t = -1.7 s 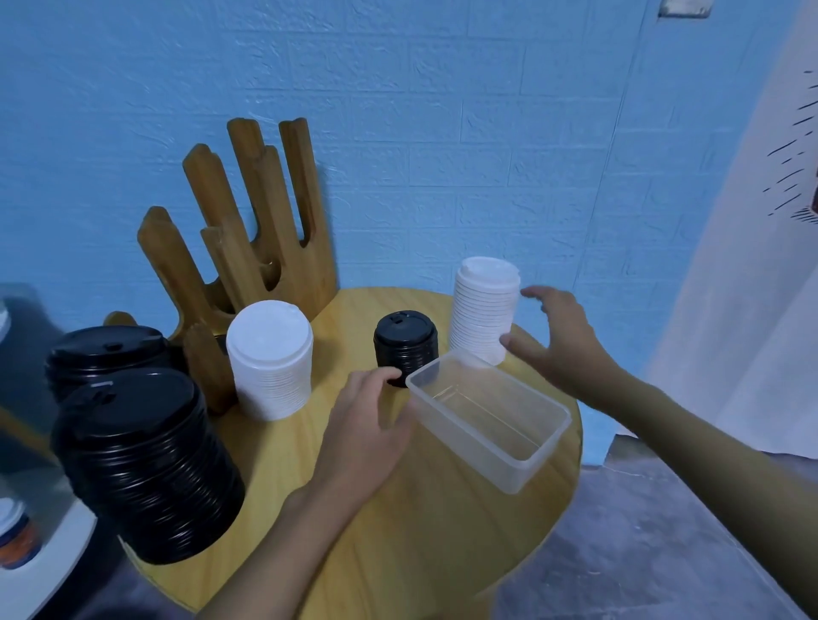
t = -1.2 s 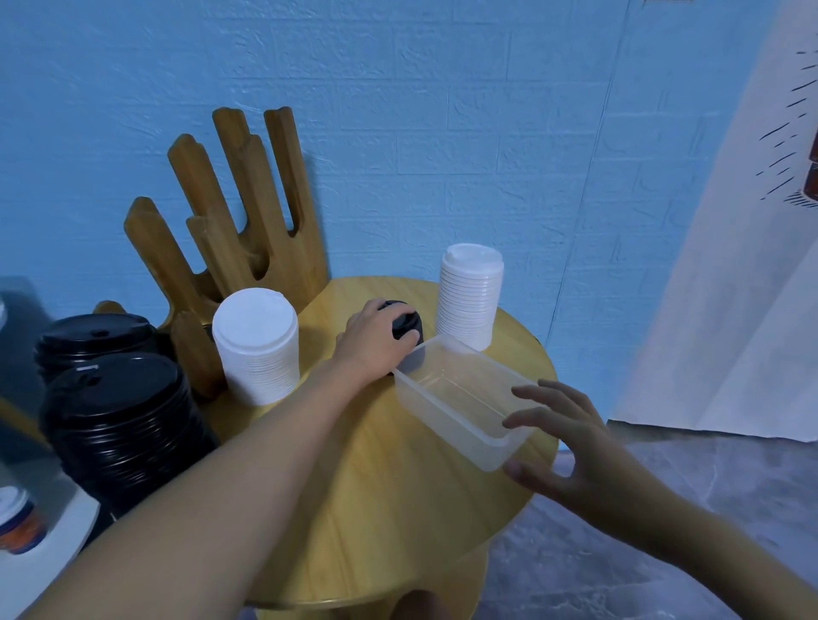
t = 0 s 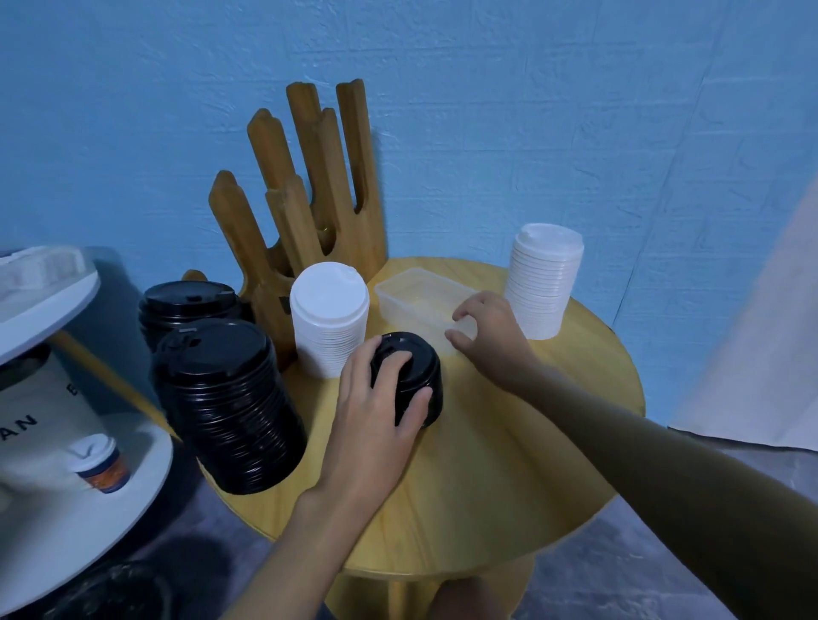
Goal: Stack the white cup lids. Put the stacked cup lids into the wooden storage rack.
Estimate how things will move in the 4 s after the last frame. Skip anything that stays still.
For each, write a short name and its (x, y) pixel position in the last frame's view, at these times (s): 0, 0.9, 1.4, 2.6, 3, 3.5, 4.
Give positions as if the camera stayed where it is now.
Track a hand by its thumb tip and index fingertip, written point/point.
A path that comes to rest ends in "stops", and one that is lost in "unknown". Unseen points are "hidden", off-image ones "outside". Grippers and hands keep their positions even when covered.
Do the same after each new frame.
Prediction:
clear plastic container: (426, 304) (415, 260) (396, 251) stops
short stack of black lids: (408, 378) (407, 345) (417, 355) (539, 344) stops
shorter stack of white lids: (330, 318) (330, 318) (330, 318) (326, 318) (405, 293) (449, 280) (458, 254)
left hand: (421, 389)/(407, 358) (427, 372)/(415, 343) (435, 387)/(405, 340) (375, 355)/(288, 331) (417, 325)/(379, 292) (459, 317)/(429, 278) (363, 369)/(356, 327)
right hand: (449, 331)/(455, 320) (446, 274)/(457, 253) (444, 355)/(436, 328) (322, 322)/(315, 284) (403, 288)/(397, 256) (455, 271)/(449, 238) (365, 299)/(357, 266)

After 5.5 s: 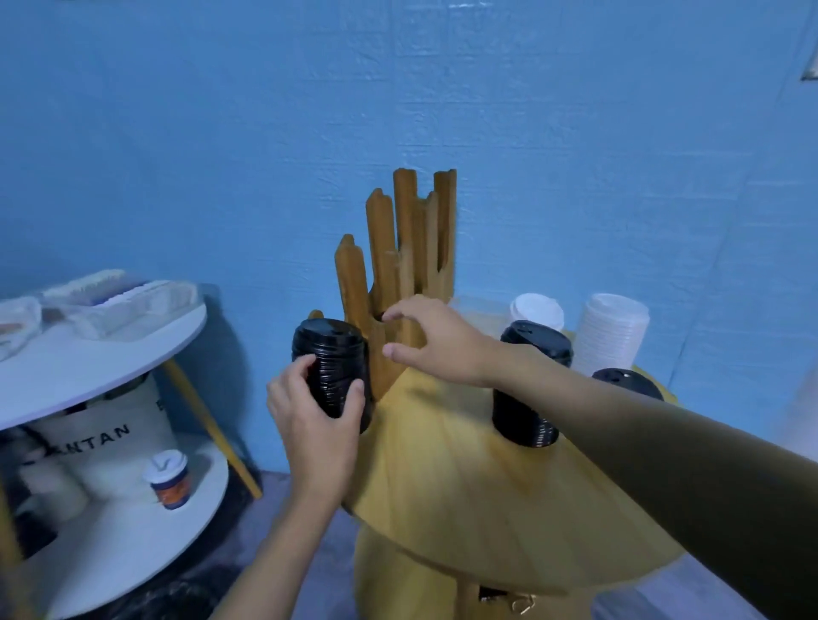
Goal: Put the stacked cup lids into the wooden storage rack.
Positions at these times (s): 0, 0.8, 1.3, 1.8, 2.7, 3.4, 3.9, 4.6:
short stack of black lids: (628, 385) (628, 385) (628, 385) (619, 409) (586, 483) (336, 281) (325, 248) (350, 300)
tall stack of black lids: (331, 371) (428, 373) (445, 346) stops
left hand: (358, 382)/(315, 357) (429, 390)/(401, 340) (443, 372)/(430, 345) (596, 450)/(579, 422) (553, 459)/(553, 435) (315, 273)/(325, 267) (309, 242)/(316, 231) (336, 274)/(341, 284)
right hand: (382, 346)/(381, 313) (432, 342)/(425, 321) (477, 314)/(477, 310) (618, 378)/(618, 371) (583, 463)/(576, 425) (353, 297)/(369, 279) (328, 238)/(352, 239) (342, 283)/(376, 294)

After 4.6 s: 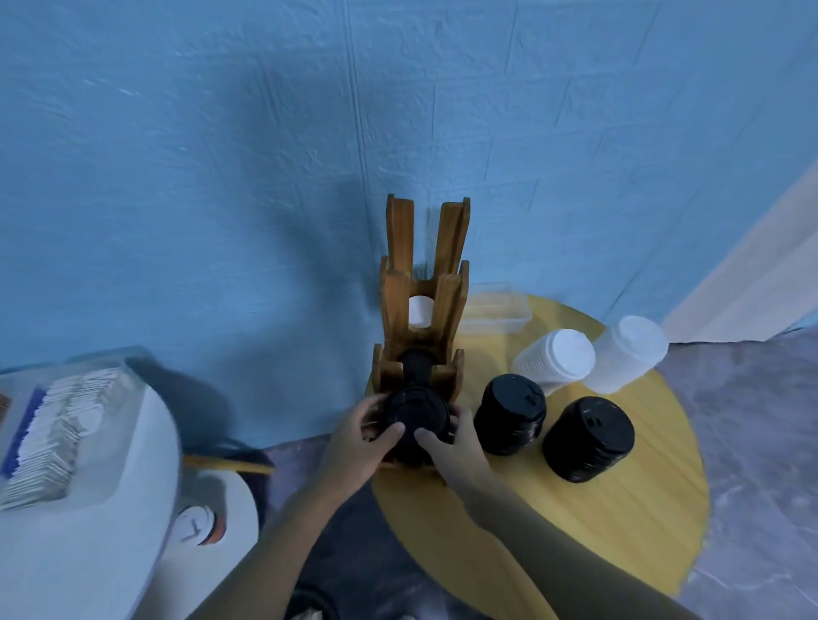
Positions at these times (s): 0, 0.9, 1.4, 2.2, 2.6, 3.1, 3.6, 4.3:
tall stack of black lids: (588, 438) (588, 438) (588, 438) (588, 438) (589, 431) (591, 437) (631, 414) (464, 316)
left hand: (408, 425)/(390, 399) (401, 430)/(391, 404) (402, 430)/(390, 403) (519, 435)/(510, 416) (617, 430)/(576, 410) (606, 427)/(576, 403) (643, 412)/(620, 385) (456, 308)/(440, 286)
right hand: (414, 427)/(439, 406) (415, 431)/(433, 409) (413, 439)/(432, 402) (558, 429)/(560, 413) (613, 418)/(623, 412) (618, 428)/(609, 433) (668, 414)/(654, 410) (486, 318)/(482, 313)

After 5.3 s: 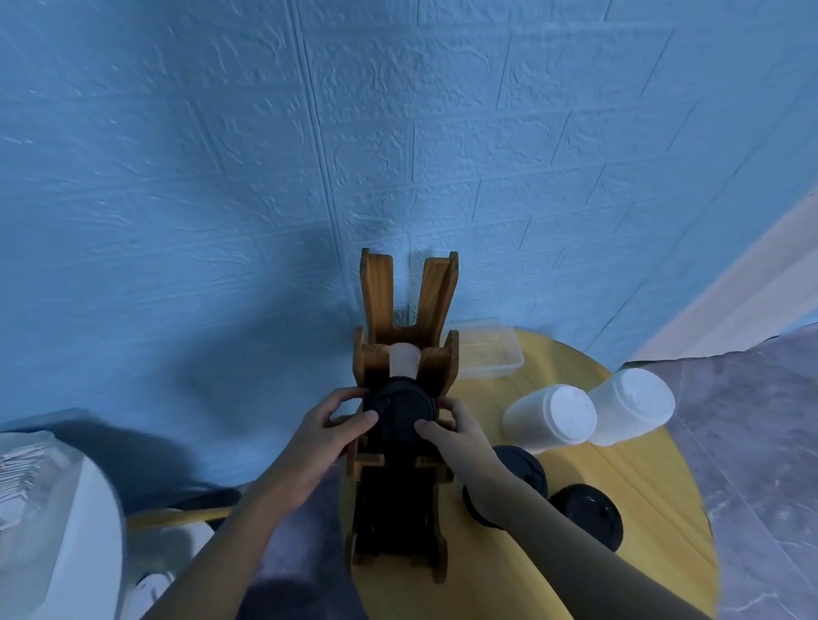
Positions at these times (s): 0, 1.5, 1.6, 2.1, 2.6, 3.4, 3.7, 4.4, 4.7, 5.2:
small stack of black lids: (588, 515) (588, 515) (588, 515) (588, 515) (588, 515) (588, 520) (586, 528) (633, 493) (474, 419) (405, 402)
left hand: (378, 415)/(374, 393) (377, 416)/(376, 409) (377, 415)/(375, 409) (379, 417)/(376, 409) (419, 421)/(409, 393) (597, 547)/(546, 512) (586, 535)/(547, 513) (616, 520)/(610, 494) (452, 444)/(442, 421) (390, 422)/(374, 390)
right hand: (414, 419)/(427, 397) (426, 431)/(426, 407) (425, 431)/(427, 408) (424, 425)/(430, 407) (469, 437)/(464, 425) (602, 524)/(614, 498) (610, 530)/(609, 520) (681, 513)/(674, 484) (516, 432)/(513, 403) (428, 410)/(433, 389)

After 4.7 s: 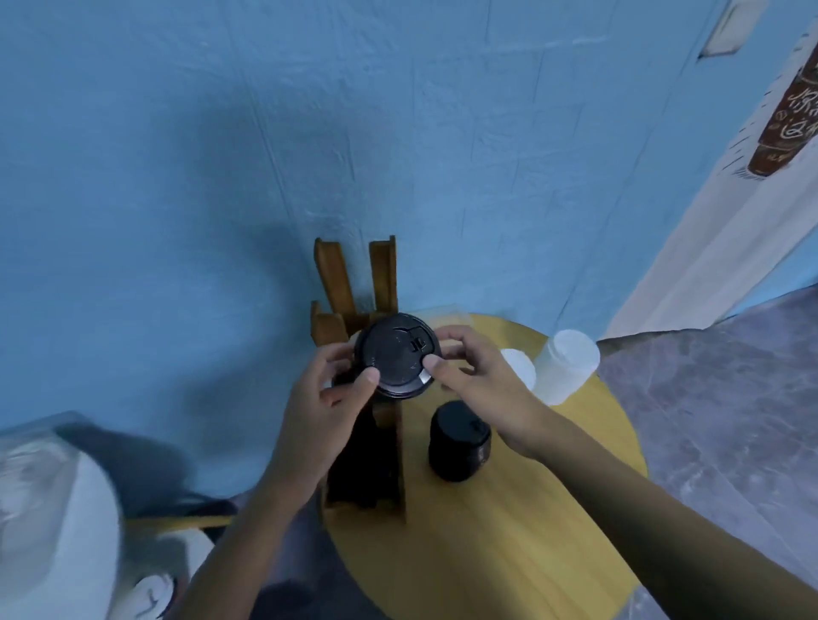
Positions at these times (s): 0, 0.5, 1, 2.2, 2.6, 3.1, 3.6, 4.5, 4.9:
tall stack of black lids: (459, 440) (459, 440) (459, 440) (459, 440) (459, 440) (453, 435) (460, 432) (378, 366) (351, 346)
small stack of black lids: (397, 355) (353, 362) (361, 377) (355, 380) (355, 380) (355, 380) (355, 380) hidden hidden
left hand: (375, 370)/(364, 352) (334, 372)/(323, 351) (340, 379)/(332, 356) (348, 393)/(328, 360) (430, 437)/(419, 419) (452, 436)/(422, 411) (464, 434)/(438, 408) (366, 385)/(349, 347) (336, 366)/(316, 333)
right hand: (425, 357)/(424, 337) (367, 360)/(371, 345) (371, 375)/(381, 356) (371, 390)/(384, 356) (463, 427)/(478, 403) (460, 433)/(469, 418) (472, 432)/(480, 418) (394, 375)/(402, 349) (364, 348)/(370, 331)

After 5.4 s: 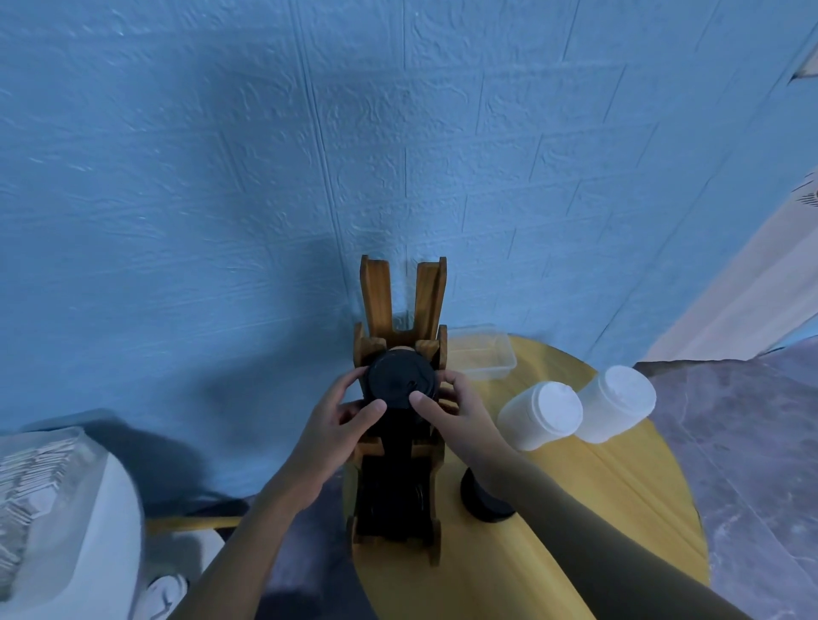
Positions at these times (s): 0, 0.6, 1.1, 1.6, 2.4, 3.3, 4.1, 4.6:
tall stack of black lids: (400, 382) (400, 391) (400, 400) stops
small stack of black lids: (486, 497) (486, 497) (486, 497) (496, 486) (514, 477) (388, 508) stops
left hand: (389, 396)/(370, 365) (392, 410)/(374, 372) (386, 480)/(375, 463) (496, 483)/(460, 447) (505, 477)/(487, 446) (380, 511)/(359, 474) (381, 501)/(368, 471) (552, 421)/(532, 400)
right hand: (412, 391)/(425, 372) (405, 406)/(423, 374) (507, 464)/(514, 444) (510, 490)/(521, 471) (533, 485)/(534, 462) (405, 503)/(416, 474) (461, 499)/(466, 479) (569, 421)/(574, 423)

